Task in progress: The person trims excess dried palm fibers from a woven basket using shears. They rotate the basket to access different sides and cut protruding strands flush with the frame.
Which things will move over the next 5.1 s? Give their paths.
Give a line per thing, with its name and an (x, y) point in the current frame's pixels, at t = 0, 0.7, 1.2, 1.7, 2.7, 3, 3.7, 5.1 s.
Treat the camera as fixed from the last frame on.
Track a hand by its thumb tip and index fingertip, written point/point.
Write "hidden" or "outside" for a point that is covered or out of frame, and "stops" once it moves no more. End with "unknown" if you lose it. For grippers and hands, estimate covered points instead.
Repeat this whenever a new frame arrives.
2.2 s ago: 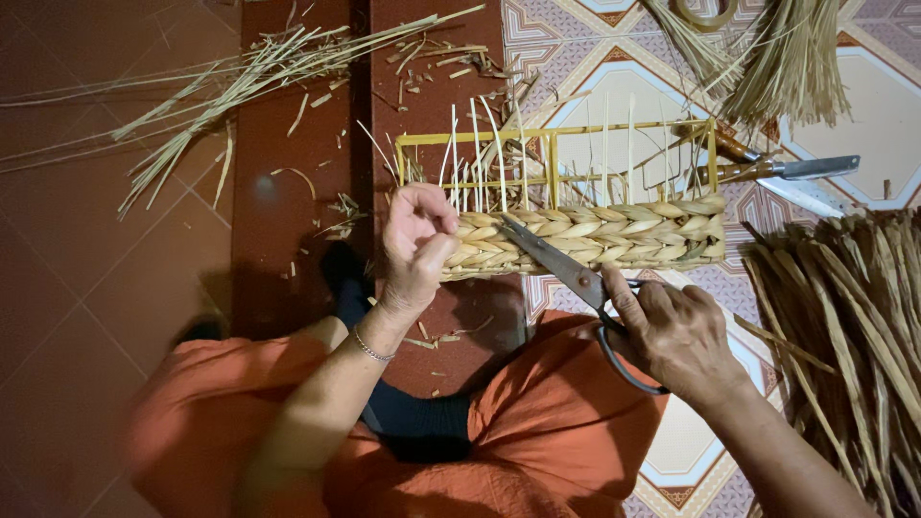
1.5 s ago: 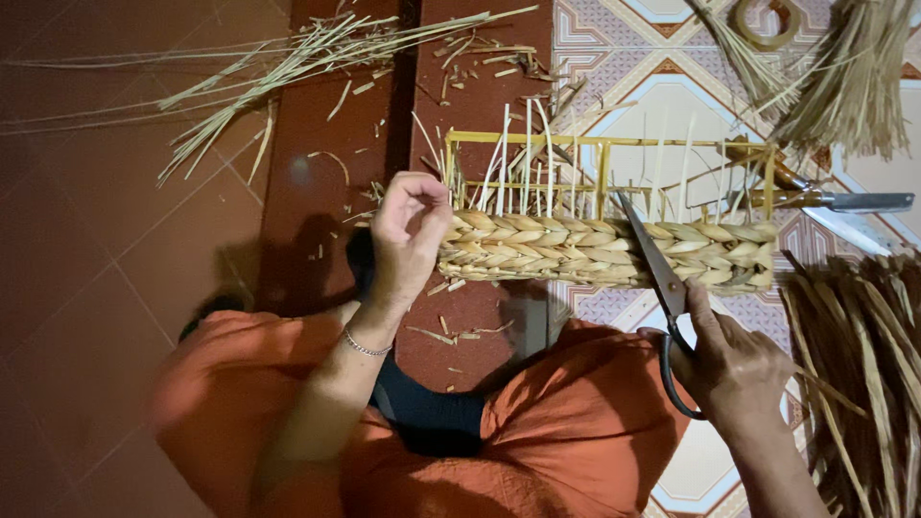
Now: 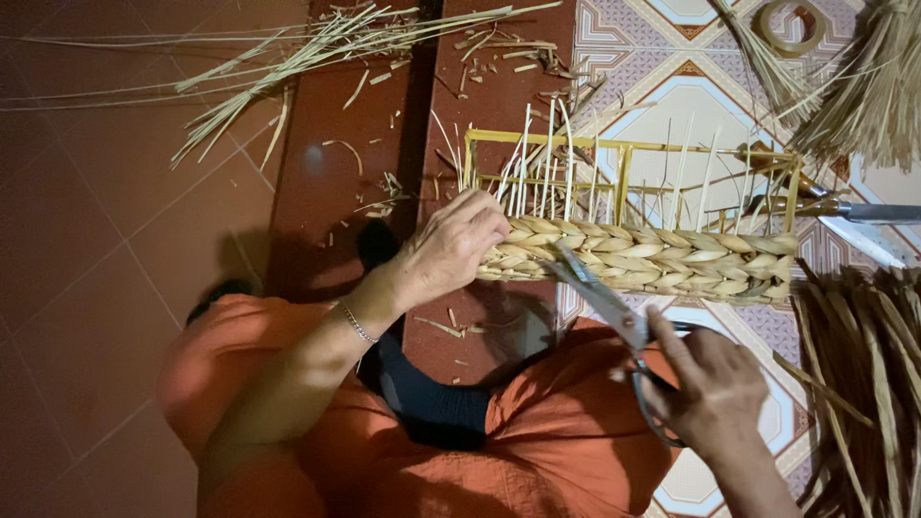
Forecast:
black-handled metal shears: (627, 324) (576, 302) (598, 302) (626, 295) (586, 291) (578, 283) (578, 281) (574, 276)
left hand: (499, 227)/(500, 234) (499, 232)/(499, 236) (476, 264)/(449, 213) (480, 238)/(471, 220) (475, 225)/(474, 227) (466, 226)/(479, 227) (473, 257)/(469, 217) (478, 259)/(462, 213)
right hand: (640, 364)/(659, 311) (590, 343)/(593, 282) (599, 340)/(616, 274) (621, 340)/(646, 282) (605, 337)/(606, 273) (640, 301)/(593, 257) (614, 315)/(593, 256) (598, 316)/(584, 248)

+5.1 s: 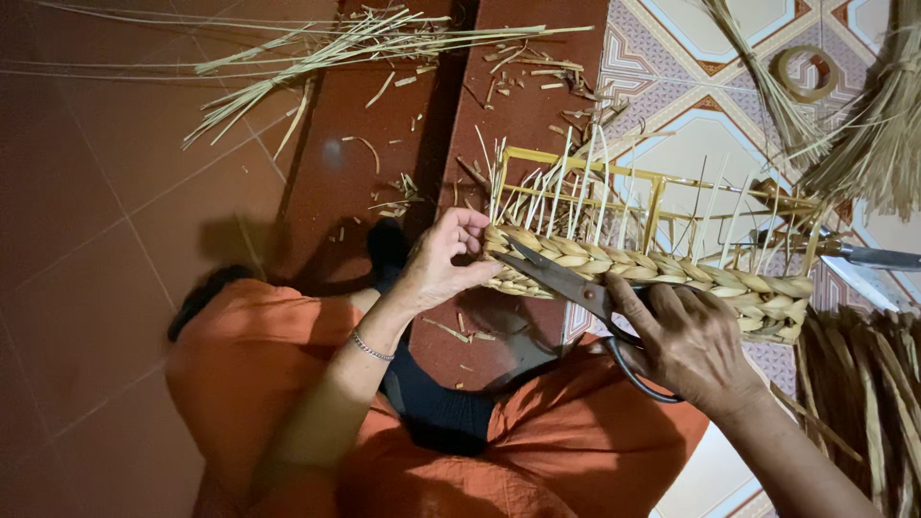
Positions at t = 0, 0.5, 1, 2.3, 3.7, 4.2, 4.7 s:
woven basket with yellow frame: (651, 250) (653, 253) (653, 244) (652, 239) (649, 232) (641, 237) (654, 236)
black-handled metal shears: (593, 298) (588, 294) (671, 313) (747, 371) (755, 425) (717, 427) (771, 420)
left hand: (499, 271)/(487, 224) (499, 272)/(487, 226) (503, 261)/(515, 234) (598, 274)/(601, 264) (598, 292)/(604, 258) (595, 302)/(597, 270) (537, 260)/(532, 230)
right hand: (614, 339)/(607, 271) (609, 340)/(604, 270) (664, 352)/(701, 295) (713, 397)/(770, 363) (723, 453)/(783, 424) (695, 462)/(746, 428) (736, 443)/(793, 418)

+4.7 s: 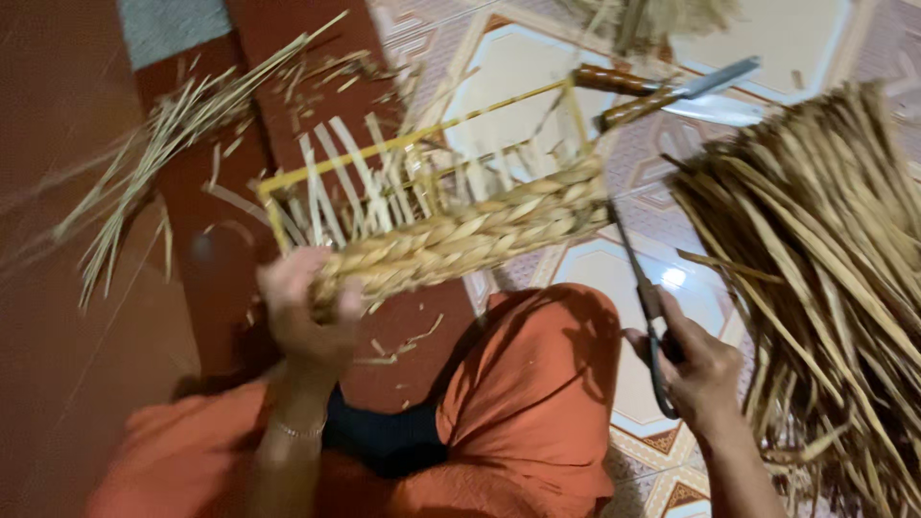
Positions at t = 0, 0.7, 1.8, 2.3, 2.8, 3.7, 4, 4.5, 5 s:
woven basket with yellow frame: (443, 204) (461, 171) (339, 139) (337, 141) (343, 142) (383, 127) (415, 119) (417, 113) (440, 126)
black-handled metal shears: (649, 302) (644, 225) (513, 185) (508, 188) (507, 189) (502, 224) (510, 213) (511, 218) (593, 143)
left hand: (354, 280)/(321, 260) (314, 242)/(294, 229) (180, 164)/(139, 74) (197, 193)/(177, 97) (200, 188)/(188, 117) (288, 242)/(243, 148) (345, 255)/(252, 163) (337, 224)/(249, 150) (338, 208)/(246, 151)
right hand: (633, 338)/(663, 292) (648, 243)/(645, 255) (509, 188)/(502, 191) (502, 192)/(498, 202) (501, 195)/(496, 199) (503, 205)/(492, 204) (506, 200)/(493, 199) (518, 194)/(505, 201) (562, 159)/(591, 140)

